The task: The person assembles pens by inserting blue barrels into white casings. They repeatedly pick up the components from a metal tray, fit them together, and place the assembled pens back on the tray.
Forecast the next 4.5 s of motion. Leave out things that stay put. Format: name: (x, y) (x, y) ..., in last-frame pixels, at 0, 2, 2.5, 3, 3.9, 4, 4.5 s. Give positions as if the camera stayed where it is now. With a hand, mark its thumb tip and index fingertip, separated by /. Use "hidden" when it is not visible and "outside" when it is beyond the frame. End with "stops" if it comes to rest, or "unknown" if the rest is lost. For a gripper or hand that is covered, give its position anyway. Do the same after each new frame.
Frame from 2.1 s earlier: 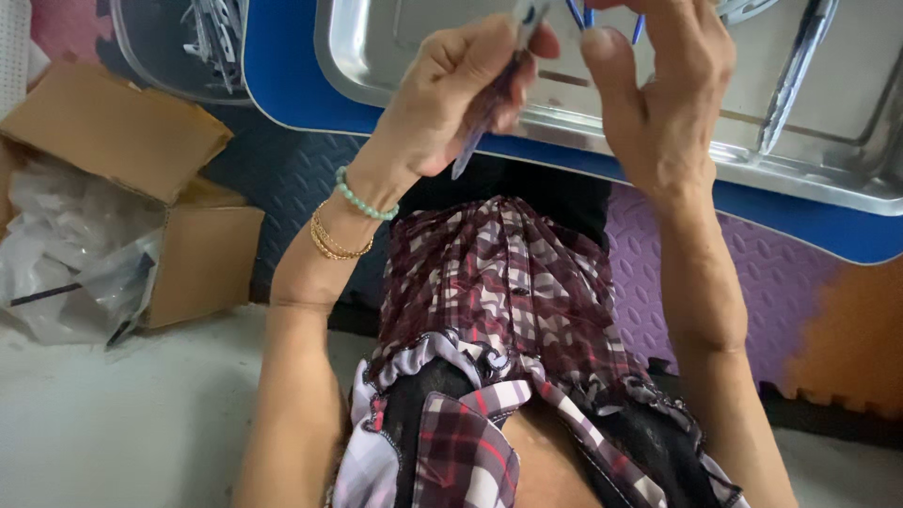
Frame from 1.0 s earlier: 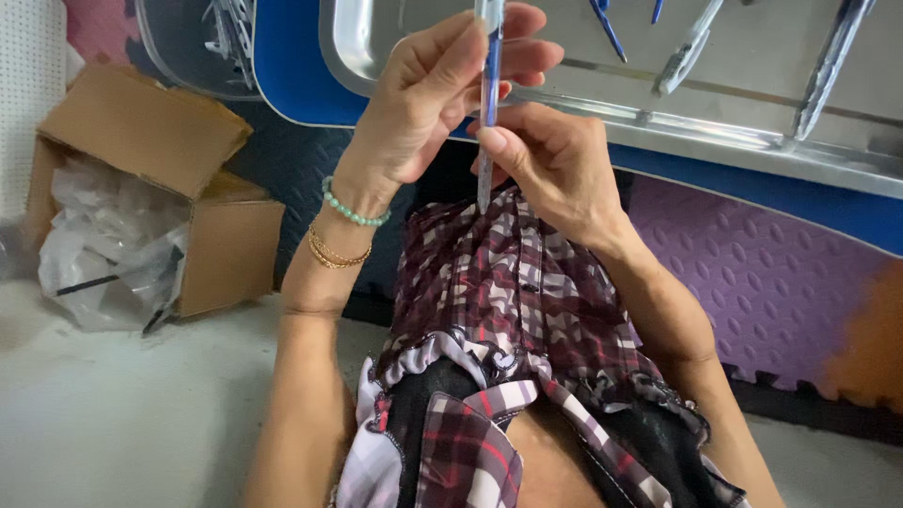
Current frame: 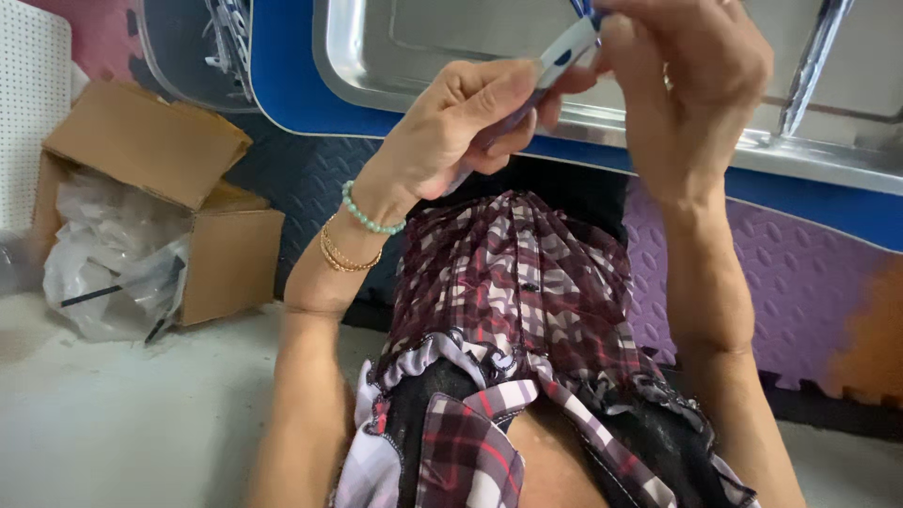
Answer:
white and clear pen with blue insert: (525, 99) (562, 6) (573, 32) (582, 48) (567, 83) (562, 77) (518, 93)
left hand: (525, 83)/(563, 116) (558, 30)/outside (558, 54)/(585, 9) (575, 71)/(595, 24) (552, 76)/(600, 61) (547, 77)/(596, 67) (526, 76)/(571, 68)

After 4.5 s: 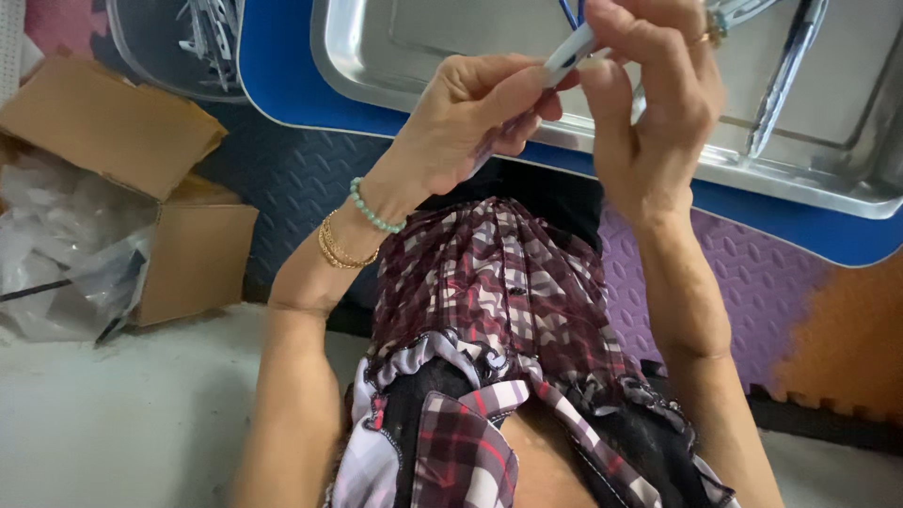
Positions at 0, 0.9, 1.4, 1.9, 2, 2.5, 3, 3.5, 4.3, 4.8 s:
white and clear pen with blue insert: (528, 99) (304, 71) (470, 89) (486, 94) (491, 103) (498, 100) (500, 27) (505, 33) (473, 63) (443, 104)
left hand: (536, 83)/(575, 79) (269, 7)/(305, 6) (475, 70)/(509, 81) (493, 73)/(531, 83) (495, 68)/(542, 80) (513, 108)/(550, 66) (496, 14)/outside (516, 12)/(518, 20) (471, 91)/(499, 61) (422, 35)/(456, 68)
right hand: (601, 56)/(594, 21) (564, 33)/(559, 20) (526, 14)/(518, 31) (543, 4)/(544, 18) outside/(547, 32) outside/(577, 7) (673, 25)/(641, 36) (631, 46)/(613, 47) (508, 105)/(507, 61) (458, 160)/(458, 143)

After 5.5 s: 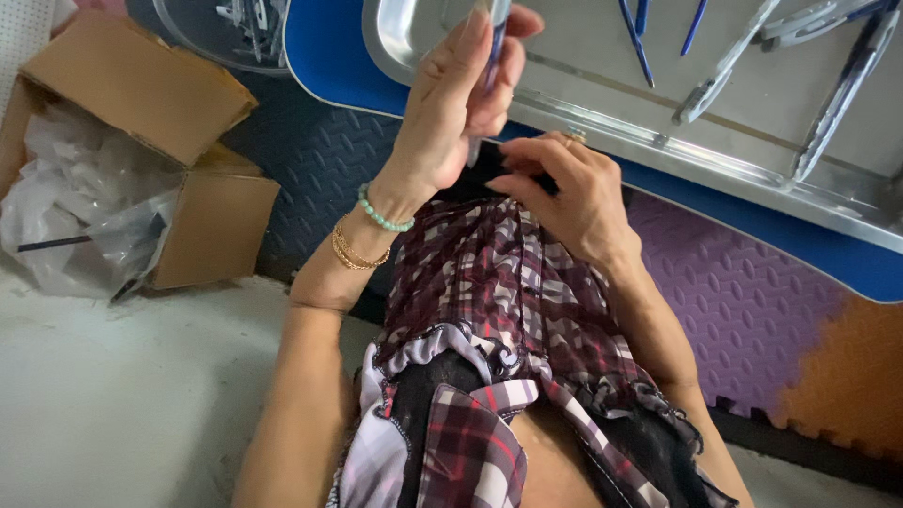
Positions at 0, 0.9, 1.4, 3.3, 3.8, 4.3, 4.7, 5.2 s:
thin blue ink refill: (634, 37) (596, 32) hidden (601, 23) (605, 11) (624, 28) (620, 39) (622, 90)
right hand: (492, 183)/(506, 152) (649, 73)/(651, 62) (645, 87)/(634, 78) unknown

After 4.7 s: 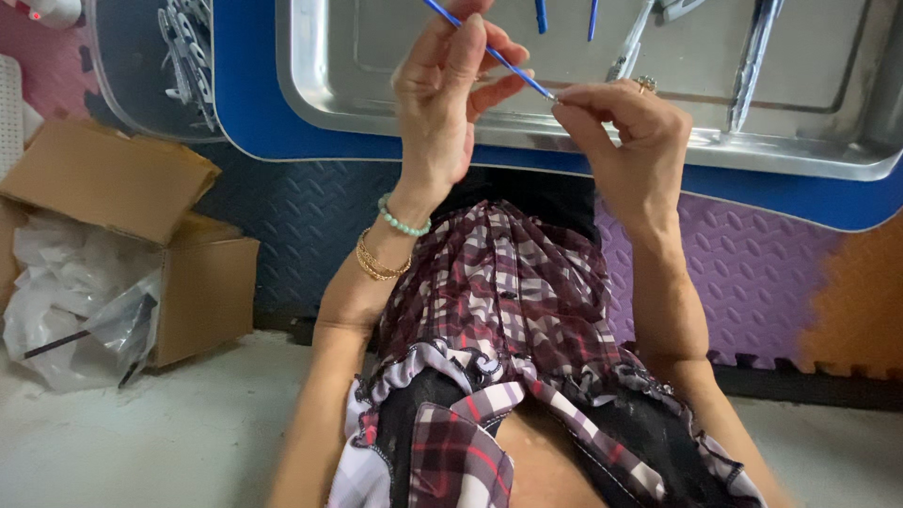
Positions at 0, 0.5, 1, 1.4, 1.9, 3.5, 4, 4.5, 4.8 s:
thin blue ink refill: (488, 48) (494, 97) (453, 61) (417, 62) (441, 68) hidden hidden hidden hidden
white and clear pen casing: (632, 37) (632, 37) (592, 33) (564, 131) (547, 149) (462, 138) (451, 128) (472, 115) (490, 126)
dark blue pen barrel: (540, 14) (540, 14) (540, 14) (540, 14) (540, 14) (540, 14) (557, 44) (577, 81) (591, 106)
left hand: (477, 37)/(492, 10) (503, 99)/(518, 67) (459, 67)/(469, 24) (427, 69)/(435, 22) (462, 80)/(473, 35) (479, 109)/(472, 52) (473, 98)/(484, 59) (479, 100)/(495, 63) (508, 113)/(521, 70)
right hand: (562, 106)/(561, 99) (654, 74)/(626, 68) (615, 4)/outside (571, 136)/(571, 123) (548, 151)/(547, 135) unknown

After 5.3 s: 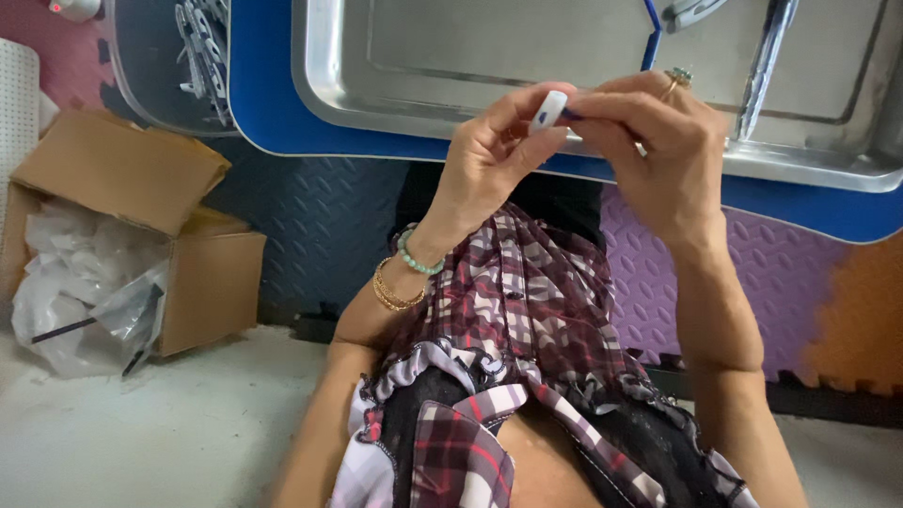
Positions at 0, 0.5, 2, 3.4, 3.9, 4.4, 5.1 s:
white and clear pen casing: (542, 124) (539, 126) (570, 157) (565, 169) (559, 166) (554, 154) (568, 151)
dark blue pen barrel: (578, 113) (597, 105) (637, 103) (642, 64) (630, 69) (603, 75) hidden
left hand: (559, 141)/(567, 96) (551, 144)/(568, 97) (564, 169)/(598, 119) (578, 152)/(609, 104) (574, 139)/(608, 99) (568, 118)/(604, 81) (591, 113)/(629, 80)
right hand: (572, 118)/(576, 109) (598, 116)/(587, 101) (621, 102)/(621, 92) (634, 52)/(658, 26) (625, 66)/(634, 53) (626, 83)/(612, 68) (647, 55)/(626, 63)

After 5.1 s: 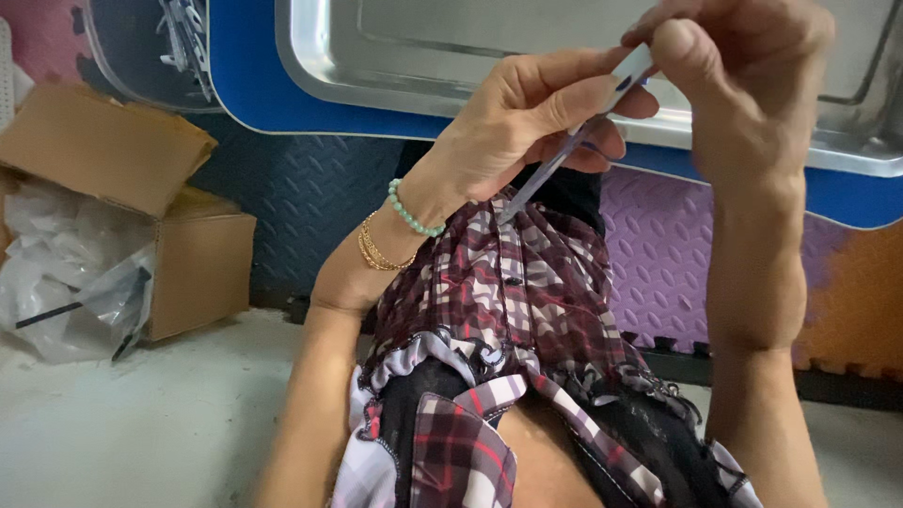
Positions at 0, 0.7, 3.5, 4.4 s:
second thin blue ink refill: hidden hidden (533, 21) (568, 85)
left hand: (603, 94)/(643, 58) (594, 80)/(634, 34) (528, 10)/outside (593, 79)/(600, 34)

